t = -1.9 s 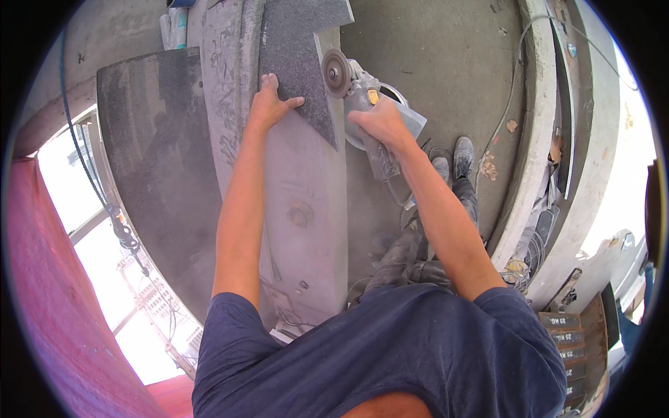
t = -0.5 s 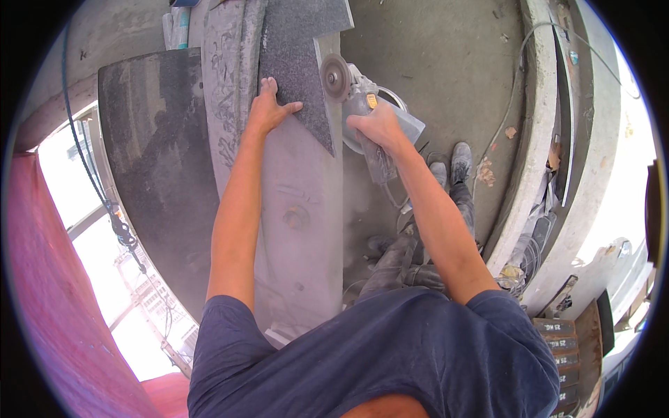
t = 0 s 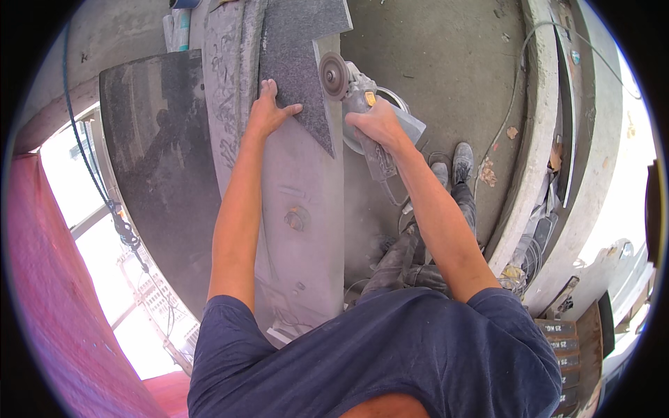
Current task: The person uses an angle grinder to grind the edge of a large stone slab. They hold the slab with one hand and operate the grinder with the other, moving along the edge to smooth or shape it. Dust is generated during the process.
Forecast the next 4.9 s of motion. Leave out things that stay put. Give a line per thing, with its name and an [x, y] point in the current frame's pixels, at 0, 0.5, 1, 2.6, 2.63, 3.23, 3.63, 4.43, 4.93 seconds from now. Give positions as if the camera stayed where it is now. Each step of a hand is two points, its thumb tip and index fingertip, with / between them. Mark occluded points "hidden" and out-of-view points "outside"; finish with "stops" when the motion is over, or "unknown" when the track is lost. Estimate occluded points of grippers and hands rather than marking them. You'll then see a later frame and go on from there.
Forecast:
angle grinder: [363, 109] [361, 106] [361, 103] [361, 98] [361, 98] [362, 100] [367, 118] [380, 140] [373, 150]
right hand: [349, 119]/[356, 118] [348, 115]/[357, 115] [348, 112]/[356, 114] [347, 106]/[354, 108] [347, 106]/[354, 108] [349, 110]/[356, 111] [354, 126]/[360, 124] [365, 152]/[372, 147] [360, 163]/[367, 160]

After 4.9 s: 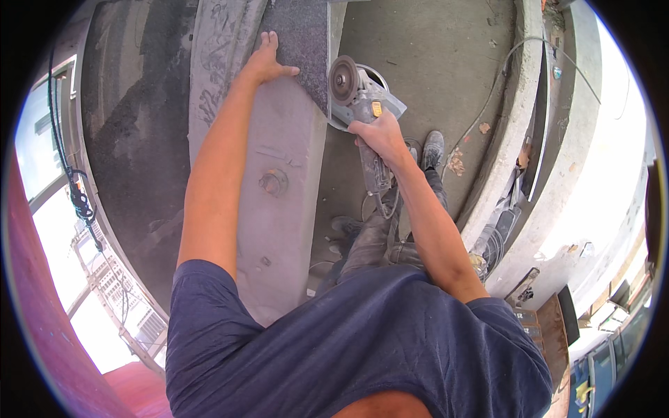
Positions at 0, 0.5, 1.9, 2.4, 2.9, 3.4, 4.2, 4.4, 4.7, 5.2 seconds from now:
angle grinder: [367, 115] [364, 111] [390, 89] [362, 70] [360, 74] [360, 72] [358, 64] [357, 67] [357, 69] [358, 61]
left hand: [295, 72]/[270, 32] [296, 72]/[271, 31] [408, 160]/[390, 147] [388, 134]/[366, 115] [385, 135]/[364, 114] [386, 132]/[364, 118] [386, 122]/[369, 112] [385, 122]/[369, 112] [385, 126]/[368, 112] [384, 121]/[370, 115]
right hand: [352, 125]/[358, 125] [350, 124]/[357, 123] [377, 99]/[382, 88] [346, 83]/[357, 75] [343, 87]/[355, 79] [343, 85]/[356, 78] [342, 76]/[352, 68] [344, 77]/[352, 66] [344, 81]/[352, 71] [343, 74]/[351, 67]

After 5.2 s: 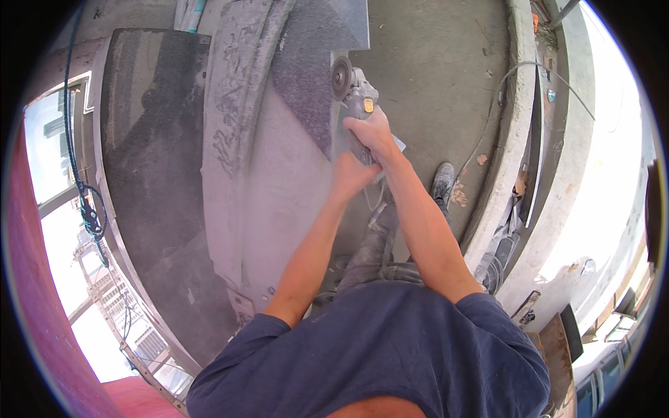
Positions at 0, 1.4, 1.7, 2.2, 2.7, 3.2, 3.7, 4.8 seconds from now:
left hand: [383, 165]/[370, 159] [381, 164]/[375, 156] [381, 161]/[376, 155] [383, 154]/[377, 148] [387, 155]/[382, 147] [384, 150]/[380, 145] stops

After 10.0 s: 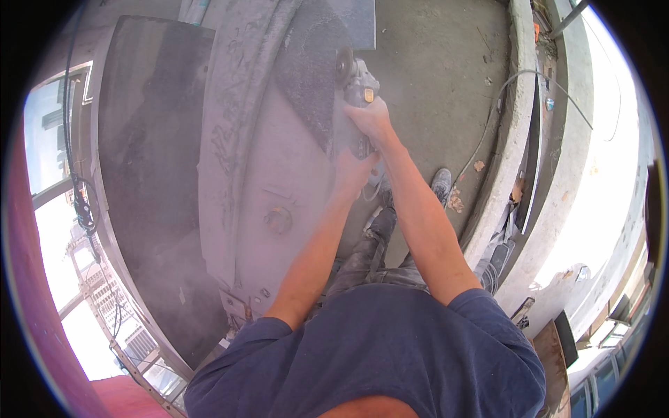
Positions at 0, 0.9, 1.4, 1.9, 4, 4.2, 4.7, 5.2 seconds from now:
left hand: [381, 153]/[368, 149] [381, 154]/[376, 149] [381, 155]/[375, 150] [381, 153]/[375, 149] [379, 157]/[375, 153] [380, 160]/[375, 155] [382, 170]/[378, 164] [379, 157]/[374, 152]

